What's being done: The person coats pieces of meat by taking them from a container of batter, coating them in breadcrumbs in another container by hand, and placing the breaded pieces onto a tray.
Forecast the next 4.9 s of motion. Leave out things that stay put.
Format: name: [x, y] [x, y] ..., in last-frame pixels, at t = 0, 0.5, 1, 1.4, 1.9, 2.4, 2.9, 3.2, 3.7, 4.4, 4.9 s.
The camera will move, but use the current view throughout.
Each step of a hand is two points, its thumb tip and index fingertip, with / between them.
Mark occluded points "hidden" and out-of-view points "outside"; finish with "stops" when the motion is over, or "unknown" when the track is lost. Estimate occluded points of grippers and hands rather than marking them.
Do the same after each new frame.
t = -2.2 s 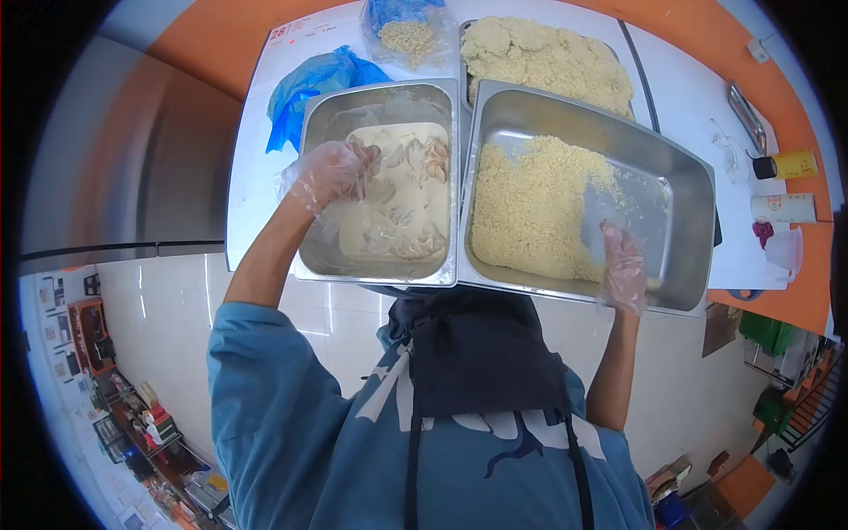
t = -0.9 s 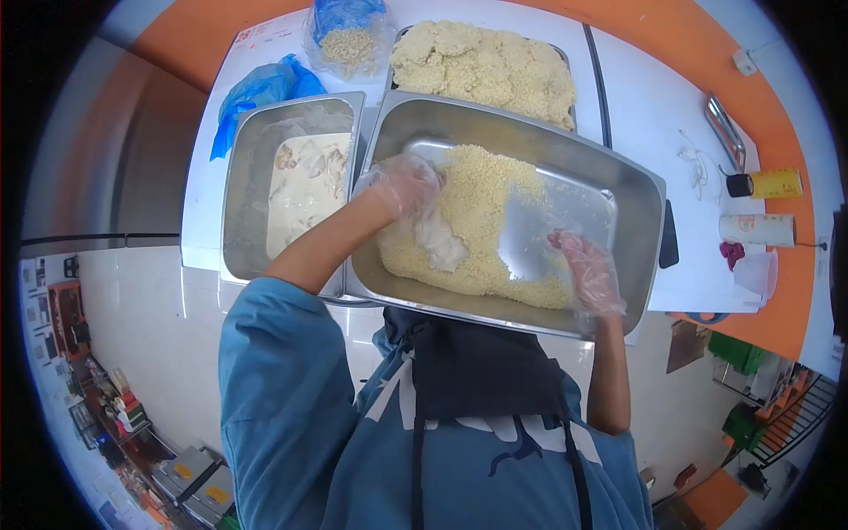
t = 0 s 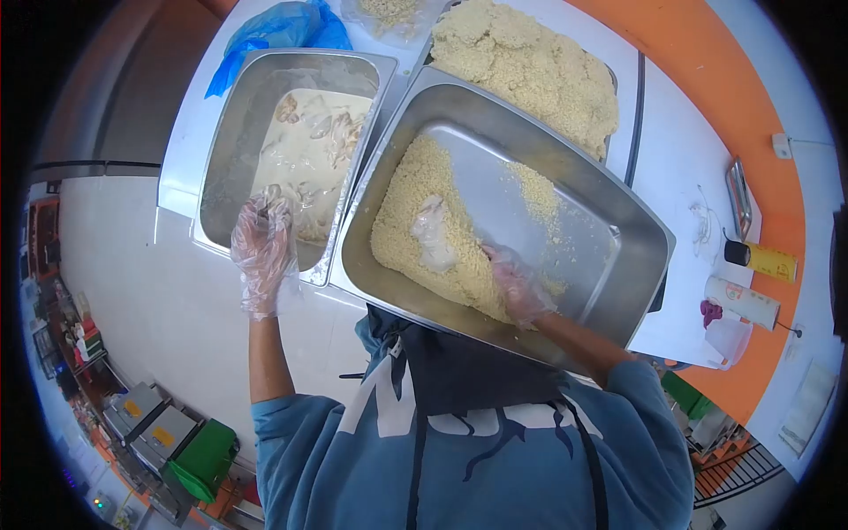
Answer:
piece of battered meat: [432, 232] [432, 232] [432, 232] hidden hidden hidden hidden hidden [449, 224] [448, 213] [448, 206]
yellow breadcrumbs: [437, 245] [446, 247] [443, 231] [442, 244] [449, 255] [439, 233] [437, 232] [447, 230] [439, 234] [444, 225] [440, 215]
right hand: [493, 270]/[484, 249] [497, 262]/[474, 264] [444, 153]/[432, 134] [373, 216]/[376, 214] [396, 245]/[394, 231] [416, 264]/[410, 219] [432, 243]/[426, 199] [499, 270]/[495, 246] [474, 247]/[479, 223] [424, 234]/[416, 205] [423, 279]/[411, 243]

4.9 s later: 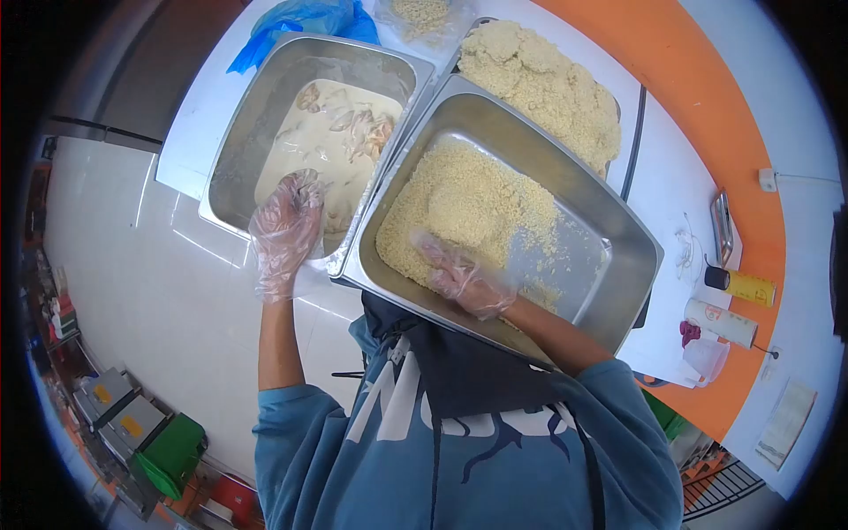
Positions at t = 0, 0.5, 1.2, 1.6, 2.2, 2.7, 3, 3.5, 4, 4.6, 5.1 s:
piece of battered meat: [462, 212] [462, 212] hidden hidden [468, 209] [505, 233] [501, 194] [487, 191] stops
yellow breadcrumbs: [453, 219] [456, 215] [458, 209] [464, 215] [451, 236] [453, 239] [453, 239] [462, 230] [469, 210] [457, 220] [457, 213]
right hand: [435, 278]/[425, 243] [406, 224]/[394, 216] [433, 218]/[441, 174] [443, 215]/[456, 175] [480, 220]/[457, 197] [520, 237]/[510, 225] [532, 191]/[521, 179] [501, 302]/[509, 267] [403, 237]/[413, 198] [447, 211]/[426, 207] [477, 220]/[475, 179]

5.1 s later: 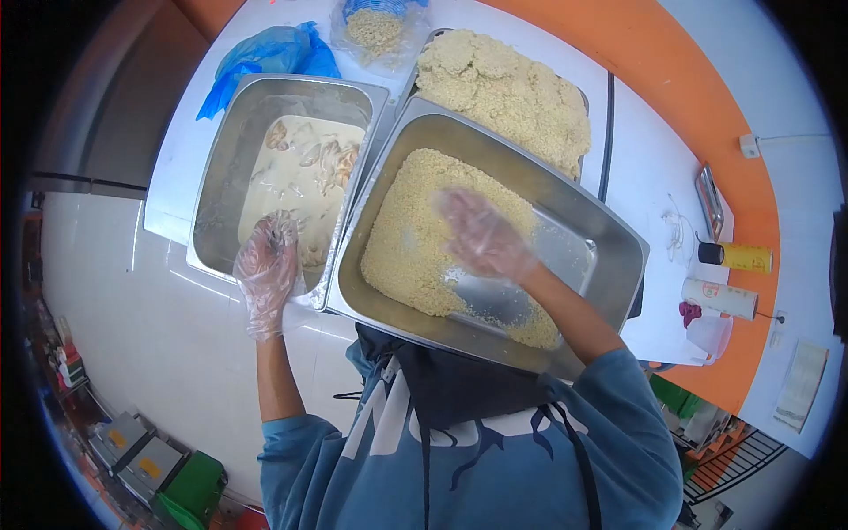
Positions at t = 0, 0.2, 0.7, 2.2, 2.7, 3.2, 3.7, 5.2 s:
yellow breadcrumbs: [431, 232] [431, 229] [441, 220] [442, 228] [433, 232] [454, 226] stops
right hand: [451, 236]/[444, 196] [446, 217]/[448, 177] [395, 294]/[387, 258] [452, 257]/[458, 218] [433, 239]/[440, 197] [381, 264]/[380, 230] [451, 259]/[446, 238] [452, 267]/[458, 231]

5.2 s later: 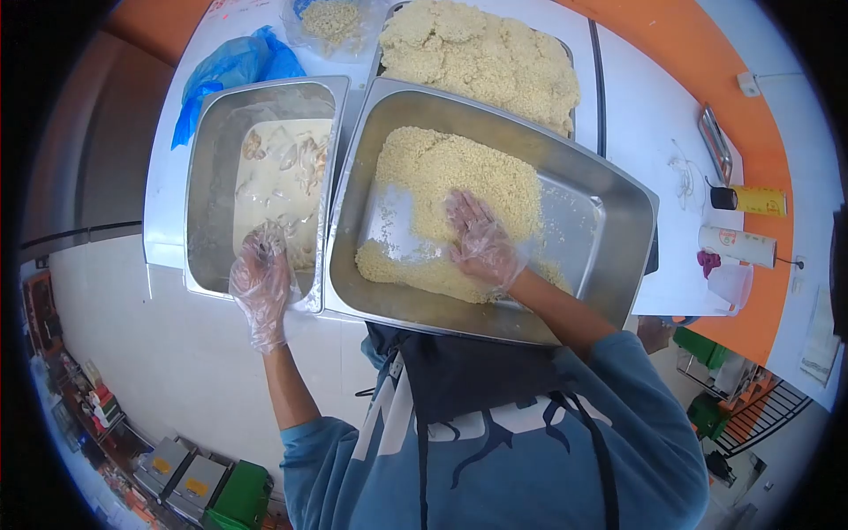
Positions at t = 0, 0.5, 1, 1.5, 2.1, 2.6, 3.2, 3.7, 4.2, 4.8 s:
piece of battered meat: [456, 184] [456, 184] [456, 184] [456, 184] hidden hidden [435, 173] [433, 169] [475, 214] [471, 227]
yellow breadcrumbs: [450, 205] [448, 217] [452, 227] [451, 225] [448, 225] [448, 228] [457, 228] stops
right hand: [449, 246]/[450, 208] [432, 204]/[435, 163] [422, 190]/[426, 149] [491, 262]/[495, 222] [488, 196]/[480, 186] [438, 178]/[444, 178] [422, 161]/[431, 147] [446, 156]/[439, 152] [500, 207]/[485, 180] [496, 229]/[490, 200]

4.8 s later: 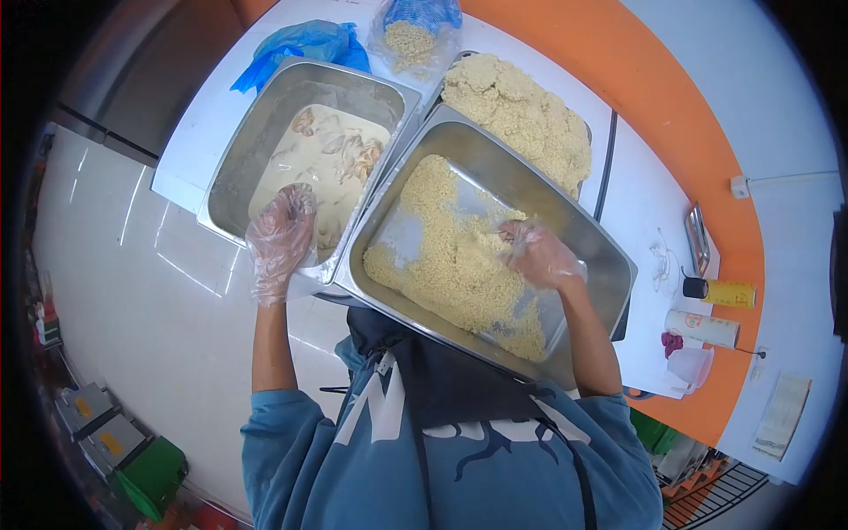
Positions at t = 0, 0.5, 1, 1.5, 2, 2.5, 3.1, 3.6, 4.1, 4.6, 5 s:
piece of battered meat: [493, 241] [509, 232] [562, 163] [556, 94] [545, 106] [549, 114] stops
yellow breadcrumbs: [453, 265] [453, 265] [453, 265] [453, 265] [453, 265] [453, 265] [453, 265] [447, 250] [432, 242] [413, 239] [403, 256]
right hand: [504, 256]/[504, 232] [530, 241]/[530, 210] [599, 162]/[593, 127] [579, 81]/[573, 66] [552, 84]/[545, 79] [532, 80]/[530, 90] [585, 150]/[592, 131] [502, 247]/[506, 221] [475, 302]/[494, 265] [452, 194]/[459, 160] [420, 230]/[413, 210]

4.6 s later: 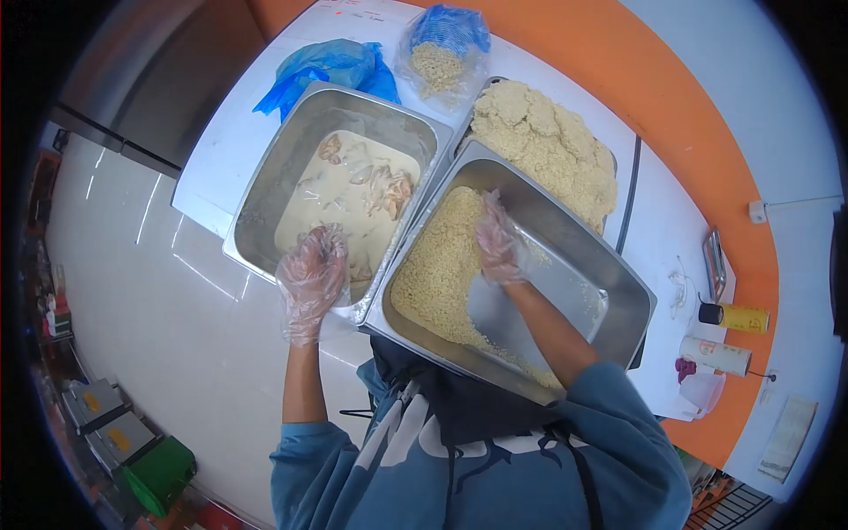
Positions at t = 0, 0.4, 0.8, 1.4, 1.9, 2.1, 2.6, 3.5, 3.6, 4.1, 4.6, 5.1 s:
round wire strainer: hidden hidden [430, 62] [439, 65] [536, 303] [542, 294] [533, 282] stops
yellow breadcrumbs: [440, 272] [431, 290] [441, 281] [441, 281] [441, 281] [441, 281] [424, 287] [425, 287] [423, 291] [420, 298] [446, 293] [445, 293]
right hand: [481, 230]/[489, 196] [450, 268]/[443, 248] [465, 165]/[460, 150] [476, 73]/[474, 71] [555, 338]/[554, 338] [545, 334]/[540, 315] [438, 252]/[444, 230] [442, 257]/[452, 234] [435, 258]/[437, 239] [430, 261]/[415, 260] [469, 264]/[447, 260] [574, 259]/[552, 248]

